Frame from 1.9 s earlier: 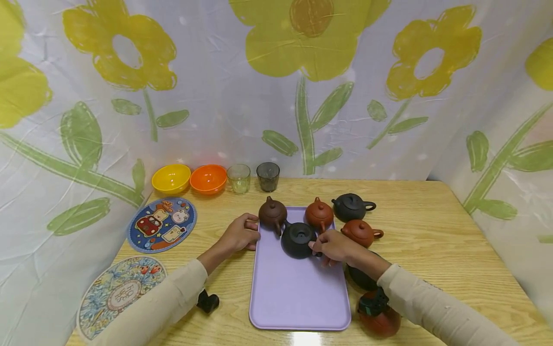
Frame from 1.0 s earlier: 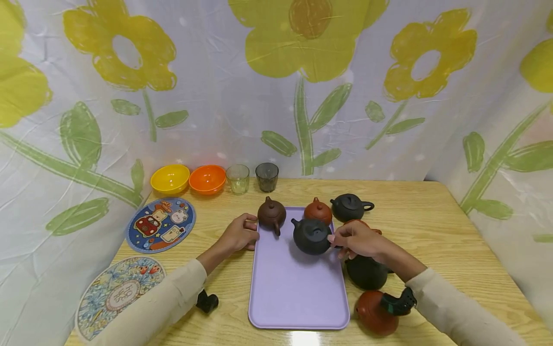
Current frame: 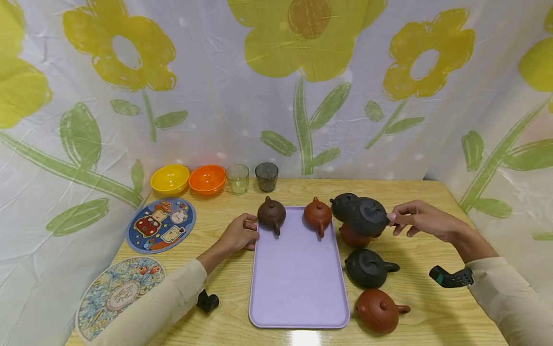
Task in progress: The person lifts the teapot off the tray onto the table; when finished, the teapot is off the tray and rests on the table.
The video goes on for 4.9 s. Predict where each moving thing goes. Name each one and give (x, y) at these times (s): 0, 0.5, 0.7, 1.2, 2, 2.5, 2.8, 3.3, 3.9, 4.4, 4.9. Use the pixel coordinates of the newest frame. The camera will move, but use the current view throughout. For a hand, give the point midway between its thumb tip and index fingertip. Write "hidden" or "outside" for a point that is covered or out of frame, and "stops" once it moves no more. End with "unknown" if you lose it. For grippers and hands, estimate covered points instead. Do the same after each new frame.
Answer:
black clay teapot: (367, 216) (395, 215) (397, 218) (391, 223) stops
right hand: (381, 221) (405, 217) (407, 220) (400, 225) (401, 227) (405, 210) (390, 200) (336, 206) (294, 217) (275, 224) (270, 226)

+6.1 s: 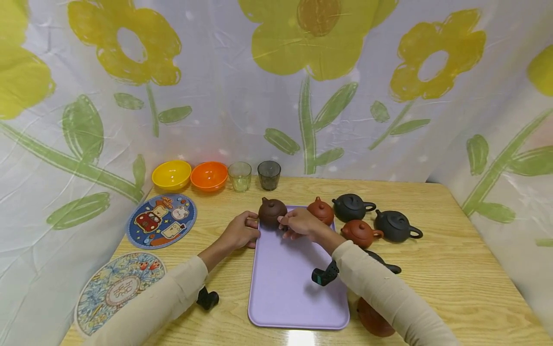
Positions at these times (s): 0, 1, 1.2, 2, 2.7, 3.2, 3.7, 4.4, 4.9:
dark brown clay teapot: (273, 213) (286, 211) (291, 211) (311, 215) (352, 222) (380, 232) (395, 242) (398, 252) (398, 252)
right hand: (273, 223) (291, 220) (295, 221) (321, 226) (363, 232) (394, 240) (410, 249) (411, 257) (411, 260)

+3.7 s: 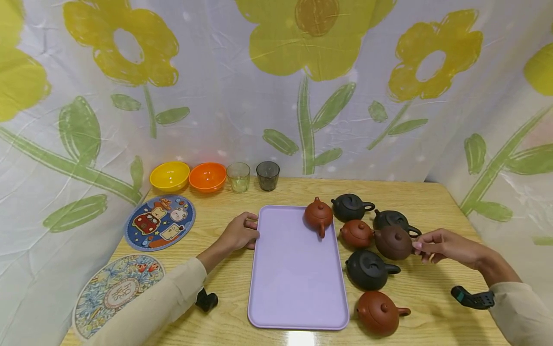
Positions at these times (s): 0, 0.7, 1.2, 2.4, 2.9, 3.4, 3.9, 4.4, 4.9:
red clay teapot: (318, 214) (318, 214) (318, 214) (318, 214) (318, 214) (312, 214) (307, 215) stops
right hand: (409, 249) (410, 257) (410, 259) (350, 217) (324, 209) (317, 211) (311, 211) (311, 217) (309, 219)

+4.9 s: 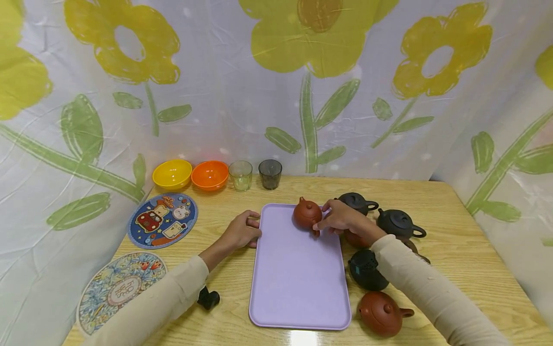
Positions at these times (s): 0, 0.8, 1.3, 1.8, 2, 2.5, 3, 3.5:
red clay teapot: (308, 214) (305, 215) (305, 215) (303, 214) (304, 212) (313, 213) (334, 220) (351, 229)
right hand: (311, 218) (309, 225) (308, 225) (310, 220) (311, 218) (323, 217) (347, 224) (364, 233)

